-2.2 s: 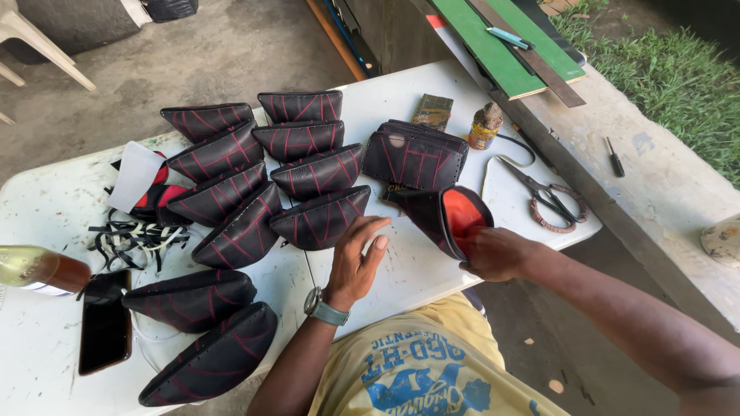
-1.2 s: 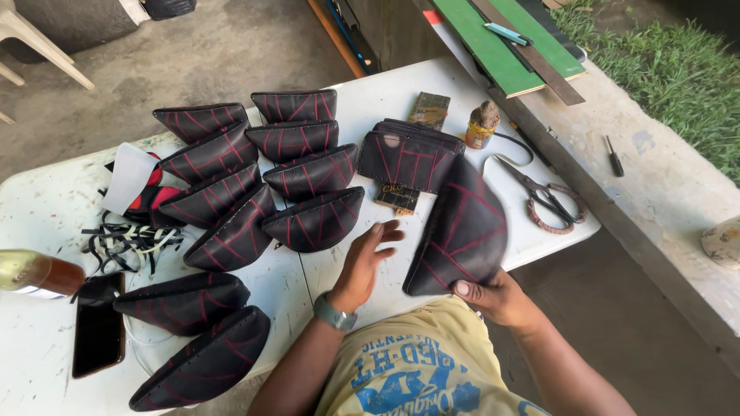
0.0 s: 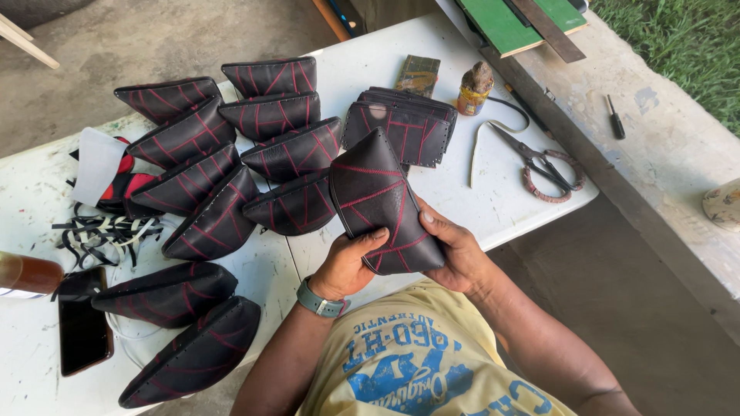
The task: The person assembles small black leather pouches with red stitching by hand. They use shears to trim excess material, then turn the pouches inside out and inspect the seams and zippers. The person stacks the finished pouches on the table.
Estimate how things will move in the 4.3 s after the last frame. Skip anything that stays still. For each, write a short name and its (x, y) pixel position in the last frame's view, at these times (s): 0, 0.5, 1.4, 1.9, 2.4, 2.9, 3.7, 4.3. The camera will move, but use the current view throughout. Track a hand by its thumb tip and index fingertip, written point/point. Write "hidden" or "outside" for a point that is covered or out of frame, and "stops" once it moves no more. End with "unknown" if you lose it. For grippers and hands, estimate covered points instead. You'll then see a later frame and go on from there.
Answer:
black leather pouch with red stitching: (382, 206) (386, 216) (396, 239) (406, 238) (414, 248) (403, 237) (382, 293) (376, 256)
left hand: (379, 231)/(391, 214) (384, 242)/(394, 227) (398, 256)/(412, 239) (418, 264)/(393, 264) (397, 307)/(401, 251) (404, 303)/(403, 247) (307, 287)/(321, 266) (259, 360)/(207, 296)
right hand: (425, 209)/(395, 192) (423, 214)/(400, 190) (434, 208)/(412, 191) (424, 228)/(426, 189) (440, 217)/(441, 198) (397, 304)/(394, 285) (424, 348)/(407, 258) (410, 280)/(403, 241)

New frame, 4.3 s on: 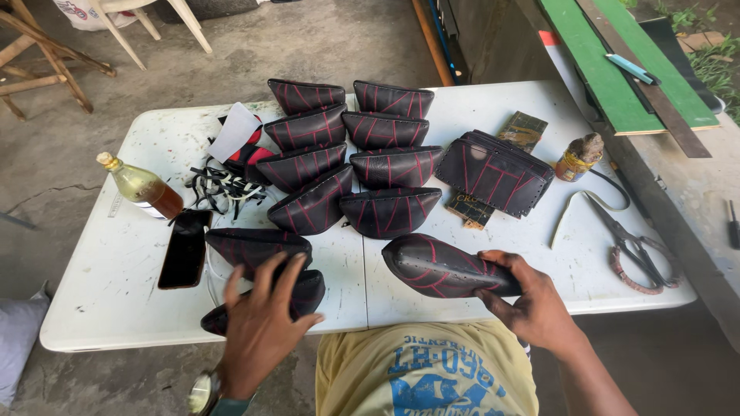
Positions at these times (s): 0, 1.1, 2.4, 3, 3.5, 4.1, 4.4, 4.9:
black leather pouch with red stitching: (445, 268) (392, 262) stops
black leather pouch with red stitching: (306, 96) (306, 96) (313, 109) (312, 97) (320, 49) (305, 50) (261, 66) (208, 75)
black leather pouch with red stitching: (393, 99) (393, 99) (383, 109) (387, 95) (416, 21) (364, 25) (314, 36) (258, 31)
black leather pouch with red stitching: (306, 127) (306, 127) (306, 127) (306, 127) (306, 127) (306, 127) (313, 130) (310, 92)
black leather pouch with red stitching: (259, 247) (259, 244) (288, 257) stops
black leather pouch with red stitching: (272, 300) (291, 284) (304, 295) stops
left hand: (322, 321)/(301, 250) (312, 318)/(279, 257) (310, 119)/(318, 89) (322, 107)/(316, 87) (324, 58)/(311, 40) (319, 56)/(305, 35) (277, 70)/(258, 52) (220, 80)/(195, 61)
right hand: (479, 297)/(483, 259) (464, 225)/(475, 203) (405, 112)/(402, 85) (397, 103)/(399, 83) (412, 33)/(414, 19) (372, 64)/(372, 52) (339, 134)/(331, 101) (318, 111)/(321, 94)

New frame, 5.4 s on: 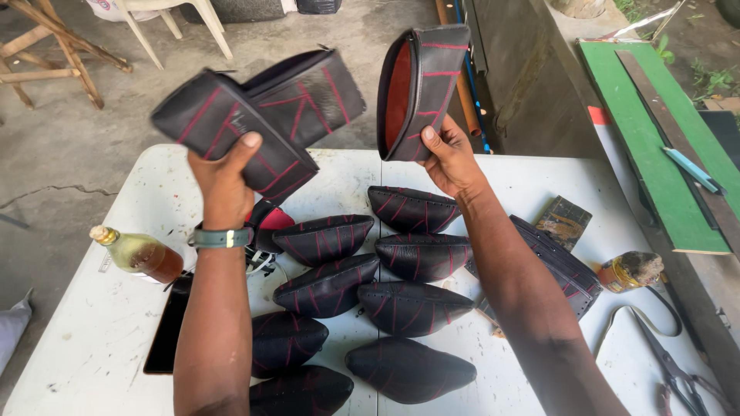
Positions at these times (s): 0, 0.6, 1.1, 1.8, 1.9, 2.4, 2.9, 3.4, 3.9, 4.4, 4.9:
black leather pouch with red stitching: (235, 135) (321, 126) (323, 163) stops
black leather pouch with red stitching: (306, 98) (351, 121) (349, 162) stops
black leather pouch with red stitching: (423, 92) (379, 126) (372, 162) (386, 165) stops
black leather pouch with red stitching: (323, 239) (323, 239) (323, 239) (353, 227) (351, 228) (340, 184) (351, 181) (362, 186) (373, 189) (425, 211) (428, 212)
black leather pouch with red stitching: (413, 209) (413, 209) (413, 209) (412, 209) (417, 209) (471, 171) (483, 166) (443, 182) (514, 265) (503, 287) (503, 287)
left hand: (257, 138)/(227, 106) (312, 92)/(306, 101) (322, 136)/(306, 147) (339, 246)/(350, 200) (339, 243)/(345, 204) (343, 206)/(333, 165) (352, 203)/(348, 167) (386, 207)/(380, 170) (382, 191)/(385, 162) (410, 186)/(429, 171) (423, 183)/(416, 146)
right hand: (420, 131)/(416, 112) (377, 150)/(390, 122) (370, 178)/(392, 157) (412, 225)/(406, 195) (416, 224)/(411, 194) (472, 187)/(478, 147) (502, 179)/(503, 138) (435, 216)/(432, 176) (545, 265)/(545, 207) (474, 159)/(480, 141) (472, 154)/(476, 149)

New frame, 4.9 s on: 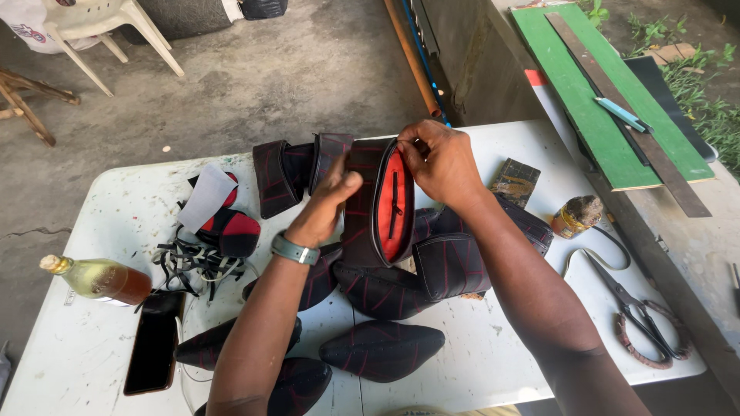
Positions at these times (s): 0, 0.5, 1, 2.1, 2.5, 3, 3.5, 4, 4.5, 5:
black leather pouch with red stitching: (377, 203) (403, 203) (404, 206) outside outside outside outside outside (345, 336) (307, 263)
black leather pouch with red stitching: (451, 266) (451, 266) (451, 266) (451, 266) (451, 266) (451, 266) (451, 266) (451, 266) (434, 243) (406, 209)
black leather pouch with red stitching: (434, 223) (434, 223) (434, 223) (434, 223) (434, 223) (434, 223) (434, 223) (434, 223) (434, 223) (406, 207)
left hand: (360, 177)/(356, 142) (417, 177)/(426, 148) (415, 158)/(421, 153) (459, 374)/(464, 356) (447, 391)/(465, 369) (457, 400)/(465, 372) (461, 404)/(472, 376) outside/(441, 409) (330, 328)/(331, 294) (280, 271)/(278, 234)
right hand: (403, 143)/(405, 138) (436, 157)/(436, 153) (440, 161)/(439, 156) (486, 372)/(487, 367) (474, 397)/(473, 392) (482, 407)/(477, 401) (488, 410)/(487, 406) (509, 413)/(498, 395) (471, 249)/(447, 264) (418, 243)/(420, 224)

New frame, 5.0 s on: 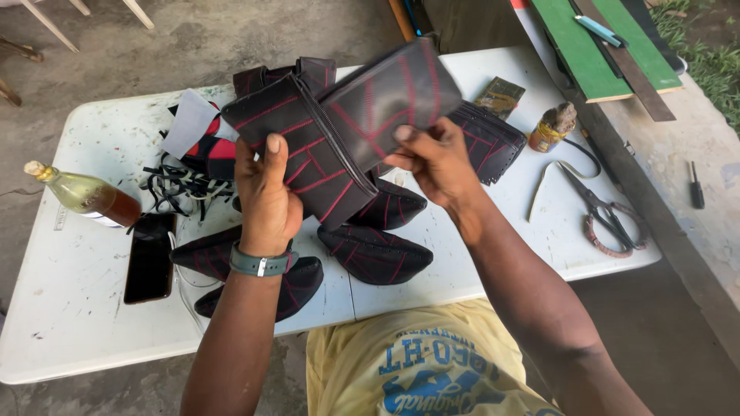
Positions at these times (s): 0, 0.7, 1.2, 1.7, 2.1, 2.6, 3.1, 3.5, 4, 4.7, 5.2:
black leather pouch with red stitching: (301, 150) (179, 128) (211, 117) (264, 100) (215, 71) (263, 107) (261, 108) (262, 136) stops
black leather pouch with red stitching: (391, 102) (249, 91) (282, 89) (330, 82) (289, 81) (293, 98) (294, 139) stops
black leather pouch with red stitching: (373, 125) (369, 112) (389, 59) (381, 87) (341, 76) (326, 101) (327, 107) (327, 107) hidden hidden hidden
black leather pouch with red stitching: (297, 190) (297, 190) (297, 190) (297, 190) (297, 190) (297, 190) (297, 190) (311, 181) (300, 120) (303, 133) (269, 137)
black leather pouch with red stitching: (391, 207) (391, 207) (391, 207) (391, 207) (391, 207) (391, 207) (391, 207) (391, 196) (416, 142) (389, 102) (350, 114)
left hand: (276, 142)/(271, 117) (200, 131)/(160, 102) (231, 123)/(193, 95) (267, 124)/(249, 81) (242, 81)/(212, 52) (269, 79)/(251, 81) (267, 93)/(231, 77) (315, 200)/(300, 164) (303, 152)/(288, 91) (323, 145)/(304, 105) (294, 148)/(269, 109)
right hand: (402, 134)/(404, 121) (383, 128)/(379, 101) (399, 78)/(392, 51) (379, 40)/(368, 69) (350, 96)/(357, 97) (325, 104)/(350, 130) (337, 113)/(355, 123) (374, 197)/(369, 158) (426, 146)/(423, 116) (401, 154)/(397, 121) (397, 288)/(392, 222)

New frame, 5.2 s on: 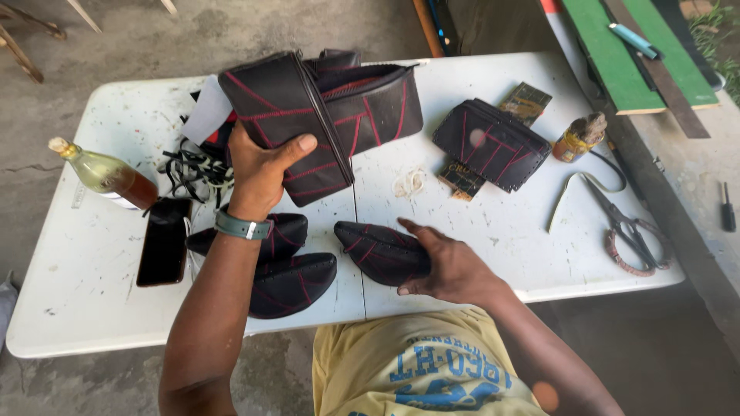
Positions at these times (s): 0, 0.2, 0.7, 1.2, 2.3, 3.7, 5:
black leather pouch with red stitching: (383, 253) (415, 223) (468, 158) (336, 112) (333, 130) stops
black leather pouch with red stitching: (286, 127) (274, 135) (310, 170) (266, 127) hidden hidden hidden
black leather pouch with red stitching: (370, 107) (355, 110) (396, 166) (297, 116) hidden hidden hidden
black leather pouch with red stitching: (264, 237) (264, 237) (264, 237) (264, 237) (259, 226) (400, 177) (284, 182)
black leather pouch with red stitching: (289, 284) (289, 284) (289, 284) (289, 284) (268, 275) (486, 153) (339, 186)
left hand: (311, 140)/(287, 98) (298, 147)/(273, 109) (330, 180)/(305, 126) (285, 137)/(253, 91) (270, 246)/(276, 199) (409, 194)/(395, 155) (271, 205)/(248, 188)
right hand: (407, 291)/(405, 222) (429, 241)/(428, 205) (479, 202)/(473, 162) (338, 152)/(350, 110) (311, 292)/(295, 242) (445, 189)/(456, 164) (421, 221)/(420, 203)

